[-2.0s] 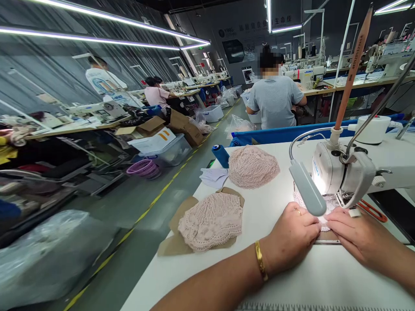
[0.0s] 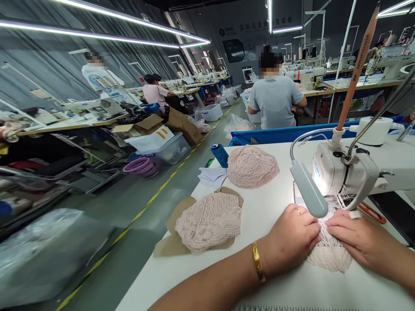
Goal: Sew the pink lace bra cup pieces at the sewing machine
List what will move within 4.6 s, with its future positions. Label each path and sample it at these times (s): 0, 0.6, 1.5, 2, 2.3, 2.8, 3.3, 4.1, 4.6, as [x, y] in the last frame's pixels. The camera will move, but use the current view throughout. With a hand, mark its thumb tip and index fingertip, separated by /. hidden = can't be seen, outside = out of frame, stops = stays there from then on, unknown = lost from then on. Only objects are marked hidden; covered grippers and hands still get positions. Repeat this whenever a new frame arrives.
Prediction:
pink lace bra cup piece: [328, 242] [323, 232] [322, 220] [321, 213] [321, 212] [310, 198] [303, 200] [299, 261] [308, 264]
left hand: [321, 238]/[319, 234] [316, 227]/[314, 224] [317, 227]/[317, 226] [314, 231]/[316, 234] [313, 231]/[315, 234] [314, 219]/[314, 219] [313, 236]/[302, 218] [301, 218]/[297, 218] [313, 229]/[316, 227]

